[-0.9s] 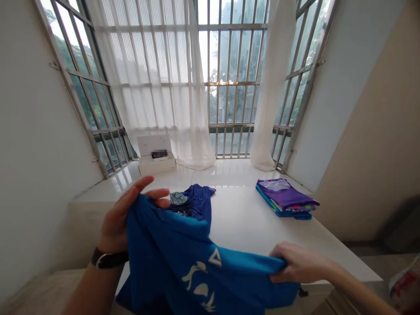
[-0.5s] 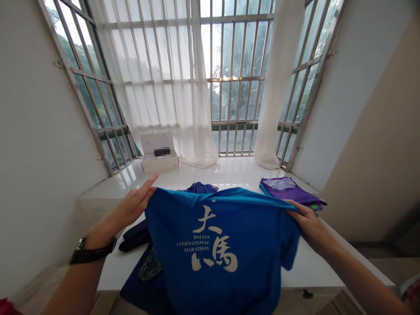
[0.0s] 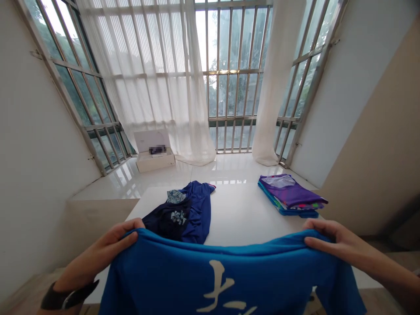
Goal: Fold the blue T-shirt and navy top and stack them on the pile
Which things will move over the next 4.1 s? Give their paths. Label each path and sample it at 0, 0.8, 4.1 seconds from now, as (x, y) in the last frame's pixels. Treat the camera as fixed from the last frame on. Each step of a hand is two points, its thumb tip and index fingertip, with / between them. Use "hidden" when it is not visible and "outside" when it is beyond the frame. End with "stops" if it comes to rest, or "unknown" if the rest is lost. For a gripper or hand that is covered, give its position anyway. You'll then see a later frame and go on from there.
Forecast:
blue marathon T-shirt: (226, 284) (224, 249) (219, 253)
left hand: (139, 229)/(139, 234) (208, 219)/(201, 204) (137, 253)/(137, 249)

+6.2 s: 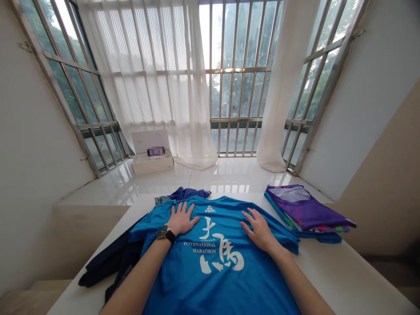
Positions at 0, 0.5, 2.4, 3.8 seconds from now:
blue marathon T-shirt: (217, 262) (211, 262) (205, 260) (202, 254)
left hand: (199, 216)/(192, 204) (247, 220)/(242, 211) (240, 205)/(244, 210) (230, 200)/(240, 204)
right hand: (243, 221)/(243, 211) (272, 223)/(270, 218) (252, 212)/(252, 208) (250, 193)/(252, 200)

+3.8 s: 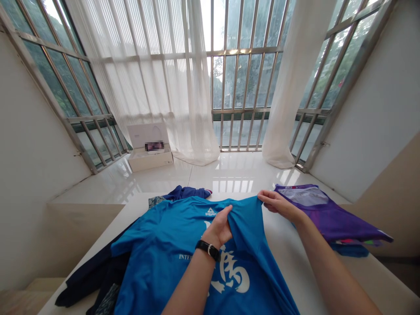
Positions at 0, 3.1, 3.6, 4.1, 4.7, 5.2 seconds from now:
blue marathon T-shirt: (200, 267) (209, 284) (209, 293) (209, 289) (214, 265) (229, 277)
left hand: (234, 204)/(245, 208) (242, 216)/(242, 212) (238, 226)/(238, 226) (229, 232)/(222, 215) (237, 237)/(229, 215) (206, 222)/(206, 210)

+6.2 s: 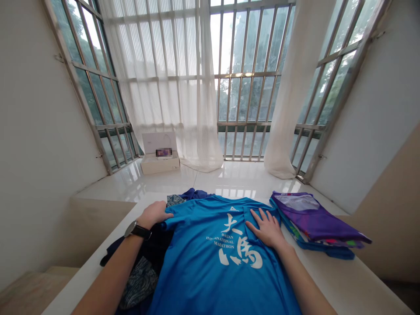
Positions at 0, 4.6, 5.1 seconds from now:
blue marathon T-shirt: (226, 262) (235, 272) (233, 266)

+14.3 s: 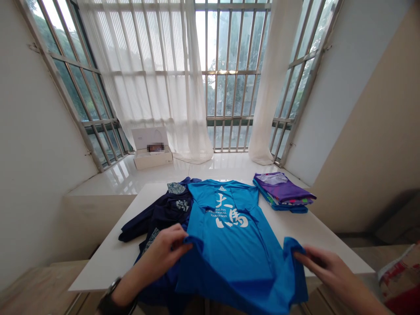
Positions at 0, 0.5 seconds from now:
left hand: (192, 245)/(190, 253) (195, 211)/(193, 212)
right hand: (287, 243)/(292, 247) (266, 219)/(268, 222)

